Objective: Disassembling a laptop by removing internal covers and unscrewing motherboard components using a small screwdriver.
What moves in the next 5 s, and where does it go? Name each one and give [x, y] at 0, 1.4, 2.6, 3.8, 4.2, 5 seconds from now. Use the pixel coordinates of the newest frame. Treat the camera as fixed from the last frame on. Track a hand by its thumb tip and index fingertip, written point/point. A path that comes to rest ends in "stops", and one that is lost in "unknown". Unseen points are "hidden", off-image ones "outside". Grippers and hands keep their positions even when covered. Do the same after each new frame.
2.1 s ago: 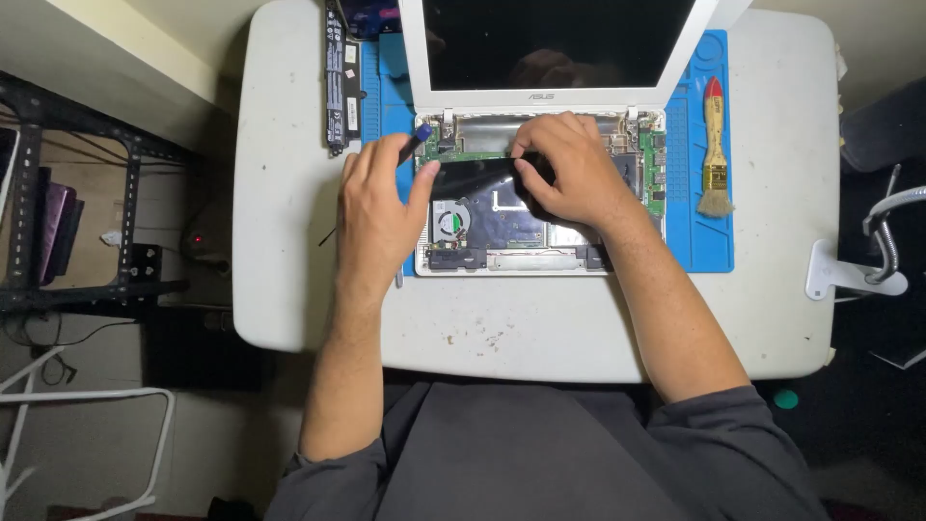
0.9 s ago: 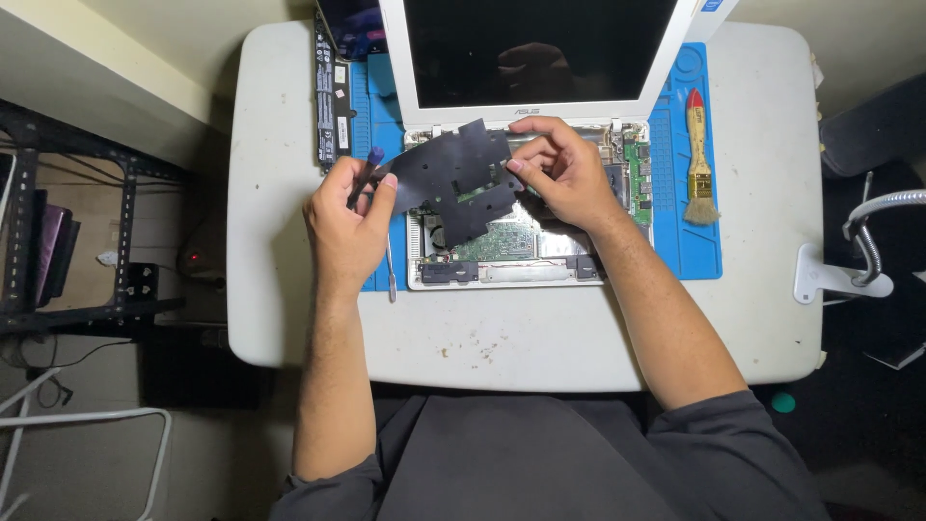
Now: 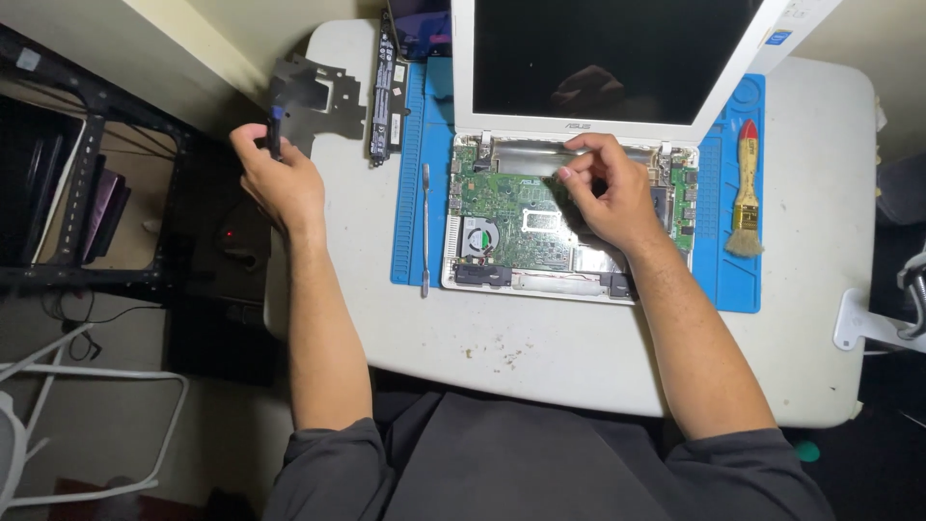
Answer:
black motherboard shield cover: [315, 101] [337, 113] [342, 123] [345, 136] stops
small screwdriver with blue cap: [275, 142] [338, 160] [348, 171] [421, 176] [430, 175] [434, 174]
left hand: [278, 143]/[268, 134] [400, 156]/[365, 136] [393, 153]/[365, 130] [473, 172]/[482, 167] [468, 169]/[485, 168] [469, 160]/[482, 166]
right hand: [564, 169]/[569, 147] [556, 175]/[559, 154] [554, 177]/[562, 149] [530, 203]/[535, 177] stops

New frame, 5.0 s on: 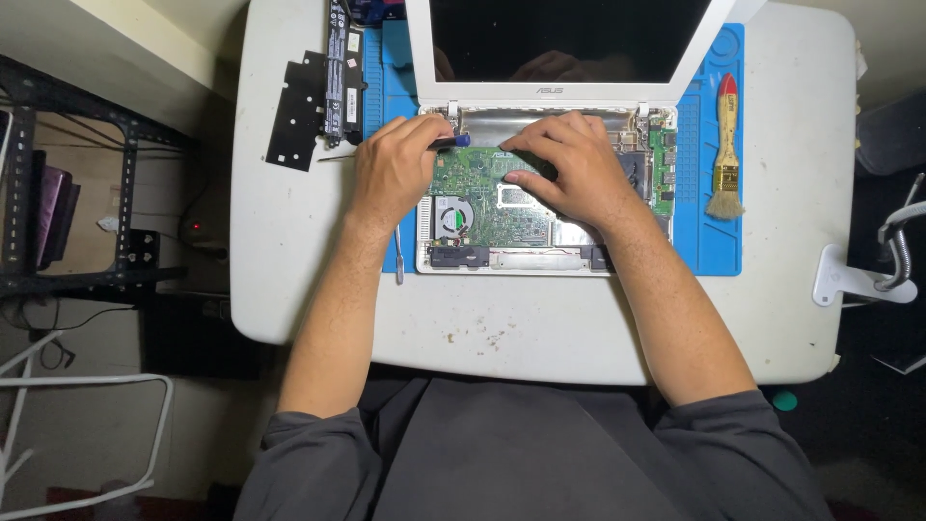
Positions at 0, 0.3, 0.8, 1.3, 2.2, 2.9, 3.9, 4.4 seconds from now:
small screwdriver with blue cap: [398, 149] [398, 143] [383, 134] [390, 58] [342, 86] [364, 98] [446, 87] [441, 72]
left hand: [434, 132]/[449, 137] [428, 122]/[443, 128] [441, 142]/[434, 104] [359, 6]/[394, 62] [277, 46]/[341, 91] [319, 66]/[375, 103] [461, 42]/[460, 98] [453, 67]/[459, 59]
right hand: [501, 176]/[506, 148] [501, 177]/[507, 149] [501, 176]/[505, 148] [508, 175]/[502, 144] [465, 195]/[452, 142] [464, 164]/[470, 109] [466, 162]/[471, 117] [466, 160]/[465, 119]

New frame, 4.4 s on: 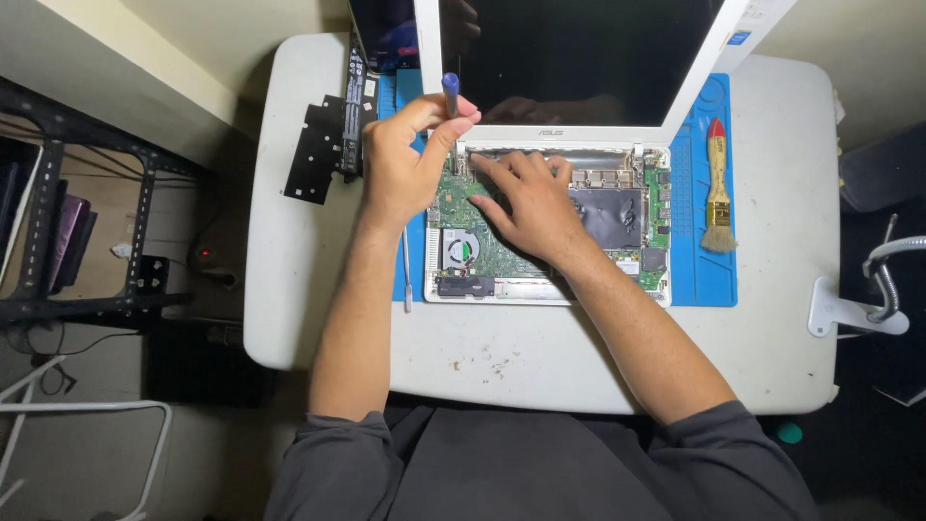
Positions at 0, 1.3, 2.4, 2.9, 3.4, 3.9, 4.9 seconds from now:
small screwdriver with blue cap: [454, 122] [463, 131] [439, 123] [381, 100] [422, 115] [390, 116] [427, 122]
left hand: [465, 118]/[471, 110] [476, 137]/[481, 122] [473, 129]/[438, 128] [412, 97]/[383, 112] [461, 116]/[431, 113] [387, 100]/[396, 99] [432, 115]/[450, 97]
right hand: [474, 197]/[473, 160] [443, 180]/[459, 135] [480, 179]/[468, 129] [467, 158]/[486, 142] [449, 190]/[484, 159] [490, 183]/[464, 160] [467, 172]/[460, 156]

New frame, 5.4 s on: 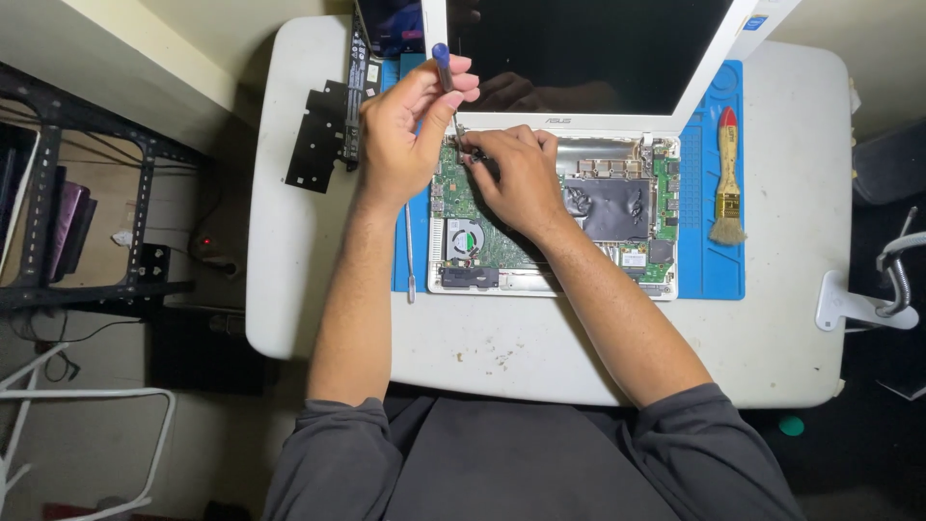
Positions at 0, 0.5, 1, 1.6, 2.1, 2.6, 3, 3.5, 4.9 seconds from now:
small screwdriver with blue cap: [450, 95] [485, 100] [464, 107] [459, 107] [452, 96] [451, 93] [443, 97] [385, 90] [434, 102]
left hand: [454, 91]/[465, 68] [512, 99]/[489, 88] [495, 80]/[445, 110] [485, 98]/[476, 83] [476, 99]/[453, 94] [456, 99]/[463, 57] [473, 102]/[440, 91] [404, 78]/[382, 85] [419, 89]/[433, 82]
right hand: [472, 162]/[461, 146] [465, 168]/[465, 145] [451, 150]/[464, 120] [469, 142]/[464, 104] [450, 148]/[471, 98] [461, 144]/[474, 110] [477, 160]/[466, 132] [464, 150]/[466, 150] [663, 172]/[666, 153]

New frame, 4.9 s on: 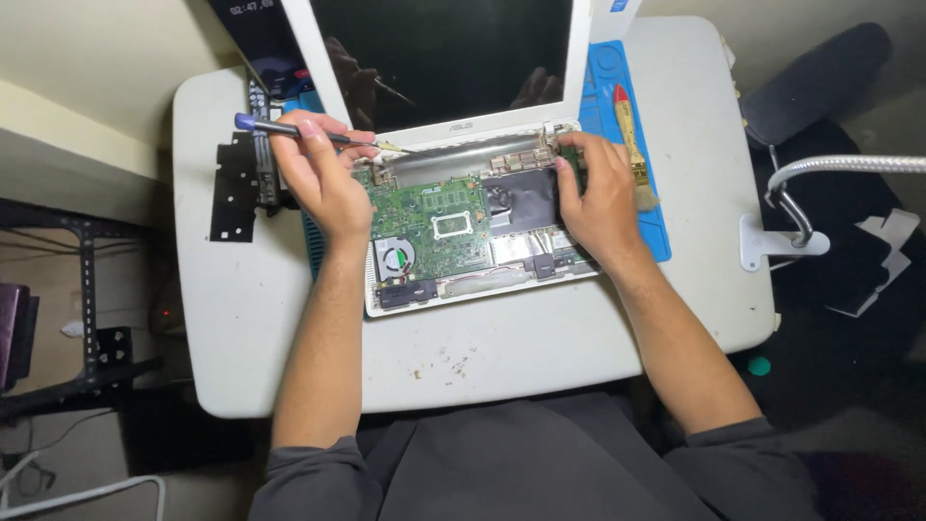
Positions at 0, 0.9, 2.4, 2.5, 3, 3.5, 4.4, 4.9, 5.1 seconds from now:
small screwdriver with blue cap: [321, 136] [558, 90] [590, 113] [586, 103] [597, 104] [602, 102] [527, 65] [565, 75] [550, 67]
left hand: [301, 127]/[315, 117] [565, 85]/[573, 66] [638, 111]/[571, 111] [624, 117]/[598, 102] [611, 116]/[603, 109] [598, 107]/[622, 79] [549, 47]/[520, 55] [589, 90]/[572, 86] [562, 62]/[564, 67]
right hand: [562, 159]/[559, 141] [598, 166]/[578, 145] [567, 142]/[586, 152] [569, 142]/[584, 114] [553, 143]/[590, 90] [573, 145]/[607, 90] [578, 142]/[582, 139] [589, 137]/[626, 133] [612, 132]/[624, 121]

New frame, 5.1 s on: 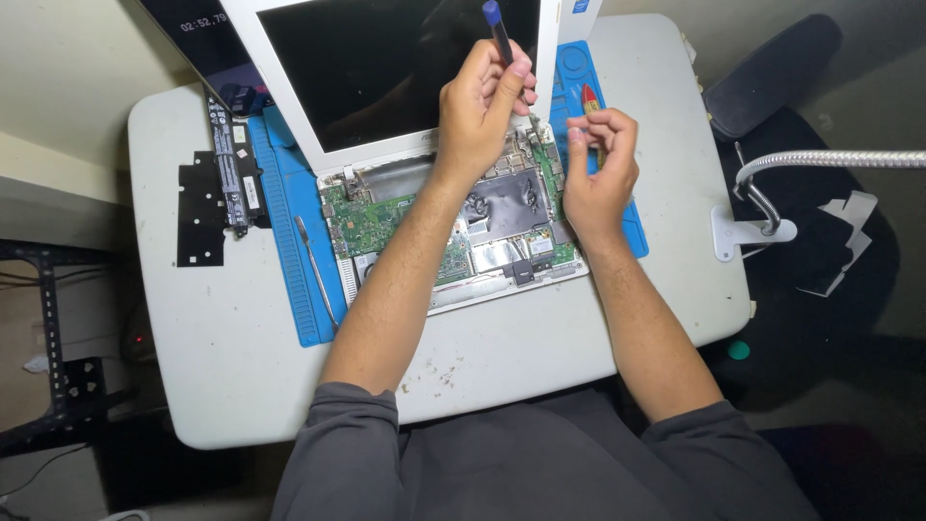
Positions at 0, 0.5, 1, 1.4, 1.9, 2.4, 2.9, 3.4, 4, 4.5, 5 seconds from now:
small screwdriver with blue cap: [512, 69] [513, 78] [526, 80] [560, 92] [561, 88] hidden hidden hidden [580, 83] [563, 84] [563, 87]
left hand: [524, 64]/[527, 68] [520, 70]/[531, 78] [529, 76]/[553, 68] [579, 94]/[578, 98] [583, 96]/[566, 98] [533, 59]/[535, 83] [561, 78]/[556, 84] [540, 119]/[569, 78] [601, 76]/[617, 72] [598, 79]/[555, 77] [577, 90]/[580, 73]
right hand: [580, 130]/[590, 118] [547, 148]/[547, 132] [547, 146]/[548, 131] [551, 150]/[550, 129] [535, 132]/[549, 99] [523, 138]/[554, 126] [567, 158]/[567, 125] [517, 148]/[551, 114] [526, 135]/[557, 109] [525, 139]/[558, 97] [534, 133]/[562, 121]

